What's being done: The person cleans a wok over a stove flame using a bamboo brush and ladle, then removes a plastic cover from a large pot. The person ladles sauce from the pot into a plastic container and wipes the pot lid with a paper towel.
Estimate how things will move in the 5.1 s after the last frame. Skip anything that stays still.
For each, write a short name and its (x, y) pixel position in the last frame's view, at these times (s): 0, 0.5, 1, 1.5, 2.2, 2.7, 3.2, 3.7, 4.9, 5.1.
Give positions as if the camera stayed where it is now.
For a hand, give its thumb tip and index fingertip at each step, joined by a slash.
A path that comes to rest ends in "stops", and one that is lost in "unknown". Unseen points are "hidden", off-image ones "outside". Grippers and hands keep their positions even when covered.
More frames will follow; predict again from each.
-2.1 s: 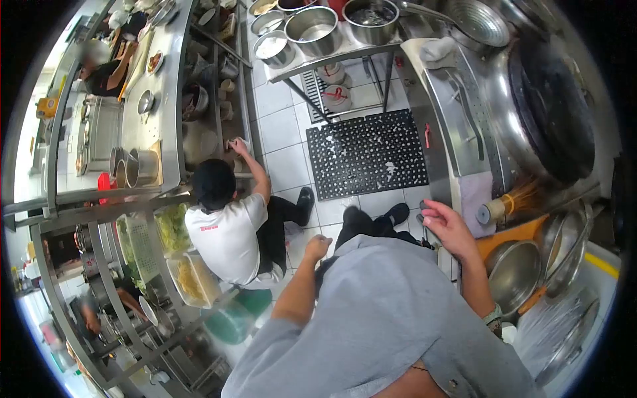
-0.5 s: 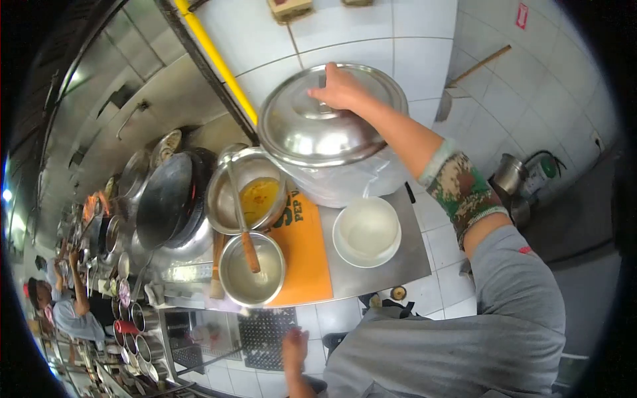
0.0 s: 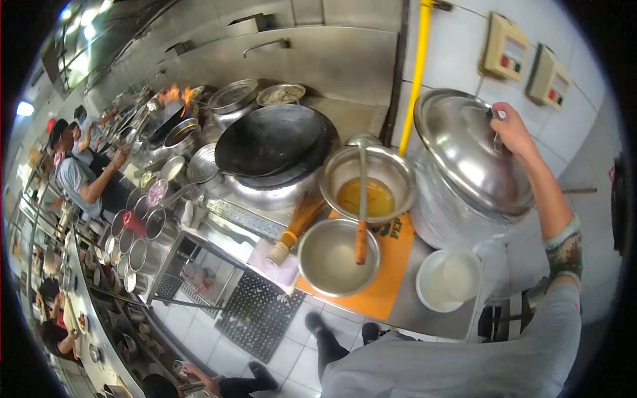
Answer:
steel pot lid: (472, 151) (269, 130) (283, 137) (268, 143) stops
clear plastic cover: (453, 217) (453, 217) (453, 217) (453, 217) (453, 217) (453, 217) (453, 217) (464, 183) (468, 188) (468, 189)
white bowl with plastic container: (448, 280) (448, 280) (448, 280) (448, 280) (448, 280) (448, 280) (445, 275) (420, 279) (400, 277) (400, 277)
left hand: (295, 395)/(294, 395) (284, 377)/(283, 379) outside (317, 390)/(318, 392) outside outside (429, 299)/(415, 300) (401, 309)/(394, 305) (492, 249)/(487, 248) (491, 242)/(489, 240)
right hand: (493, 122)/(493, 110) (284, 100)/(288, 87) (283, 115)/(287, 106) (273, 134)/(268, 120) (571, 217)/(567, 206) (517, 250)/(511, 247) (497, 227)/(483, 227) (491, 227)/(482, 226) (487, 236)/(483, 234) (493, 234)/(487, 231)

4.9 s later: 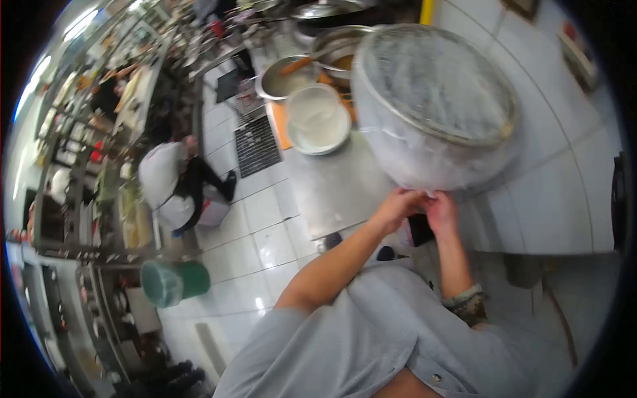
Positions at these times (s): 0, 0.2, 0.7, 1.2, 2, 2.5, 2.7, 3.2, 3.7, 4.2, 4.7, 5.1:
clear plastic cover: (434, 104) (432, 106) (432, 107) (435, 105) (434, 107) (435, 109) (431, 114) (434, 113) (434, 118) (427, 122) (430, 120) (432, 117)
left hand: (417, 192)/(419, 192) (421, 183)/(425, 183) (408, 181)/(416, 177) (382, 174)/(391, 158) (411, 194)/(407, 191) (416, 183)/(422, 180) (399, 184)/(410, 181) (405, 187)/(421, 192) (398, 187)/(412, 188) (359, 172)/(380, 170) (413, 170)/(421, 162) (407, 172)/(415, 161)
right hand: (435, 190)/(433, 183) (442, 194)/(440, 185) (444, 182)/(434, 180) (439, 193)/(438, 187) (430, 196)/(429, 197) (415, 242)/(421, 230) (428, 218)/(426, 209) (447, 193)/(440, 186) (431, 218)/(437, 200) (467, 181)/(448, 172) (472, 195)/(464, 182) (457, 174)/(442, 161)

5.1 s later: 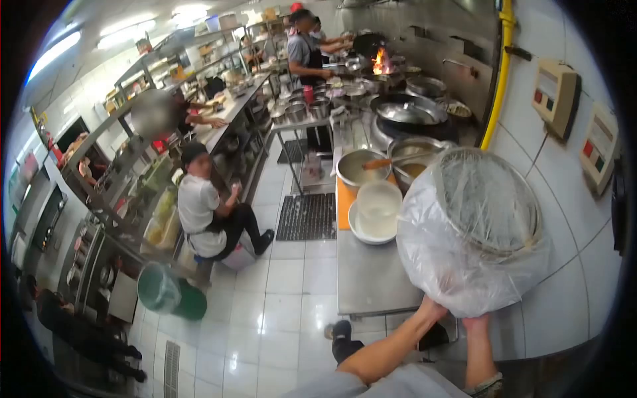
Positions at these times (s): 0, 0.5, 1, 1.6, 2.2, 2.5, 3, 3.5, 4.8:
clear plastic cover: (473, 231) (471, 234) (465, 236) (468, 237) (475, 242) (478, 240) (475, 238) (480, 246) (462, 202)
left hand: (444, 271)/(452, 264) (435, 268)/(447, 263) (432, 273)/(443, 269) (442, 299)/(443, 282) (431, 322)/(430, 322) (452, 283)/(460, 276) (447, 283)/(451, 273) (407, 226)/(419, 236) (415, 158)/(429, 167)
right hand: (482, 280)/(472, 268) (482, 286)/(470, 274) (471, 288)/(462, 279) (466, 293)/(464, 285) (463, 313)/(469, 303) (456, 324)/(459, 309) (486, 280)/(470, 272) (543, 277)/(538, 273) (413, 238)/(413, 231)

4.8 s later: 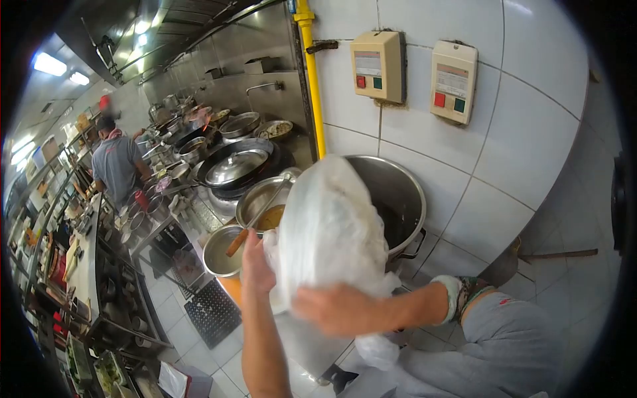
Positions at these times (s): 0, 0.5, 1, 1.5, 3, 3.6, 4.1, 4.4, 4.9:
clear plastic cover: (333, 244) (330, 270) (320, 280) (324, 290) (366, 321) (240, 391) outside outside hidden
left hand: (262, 233)/(280, 227) (290, 258)/(286, 238) (293, 287)/(298, 274) (309, 311)/(306, 306) (372, 376)/(375, 368) outside outside unknown
right hand: (315, 314)/(310, 309) (308, 354)/(303, 349) (303, 365)/(292, 356) (325, 379)/(301, 366) (402, 374)/(398, 363) outside outside outside outside

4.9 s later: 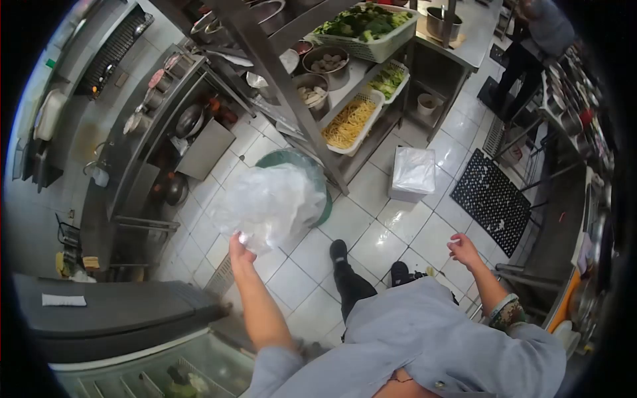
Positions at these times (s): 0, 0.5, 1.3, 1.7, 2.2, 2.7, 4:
clear plastic cover: (269, 204) (289, 188) hidden hidden hidden hidden hidden
left hand: (239, 229)/(248, 226) (280, 192)/(277, 192) (337, 208)/(331, 194) (382, 232)/(382, 218) (563, 306)/(565, 298) (590, 309)/(590, 301) (556, 323)/(548, 324)
right hand: (449, 247)/(452, 242) (447, 291)/(454, 289) (419, 334)/(414, 342) (384, 351)/(370, 353) (397, 369)/(396, 370) outside unknown

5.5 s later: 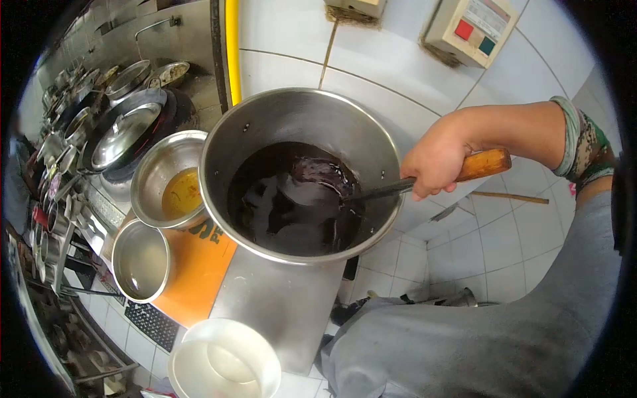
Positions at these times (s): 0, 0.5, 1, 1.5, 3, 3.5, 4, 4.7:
white bowl with plastic container: (225, 362) (247, 384) (277, 391) (294, 394) (239, 295) (246, 289) (229, 309) (216, 324)
wooden-handled ladle: (393, 188) (348, 196) (368, 195) (383, 212) (413, 200) (440, 213) (408, 319) (357, 339)
left hand: (227, 377)/(218, 375) (233, 380)/(223, 374) (255, 395)/(243, 387) outside (224, 339)/(218, 318) (229, 330)/(223, 313) (216, 347)/(208, 330) (209, 364)/(207, 342)
right hand: (423, 198)/(435, 189) (366, 206)/(383, 201) (402, 198)/(405, 204) (430, 208)/(425, 223) (480, 229)/(461, 241) (517, 254)/(504, 261) (482, 361)/(465, 354) (459, 367)/(451, 355)

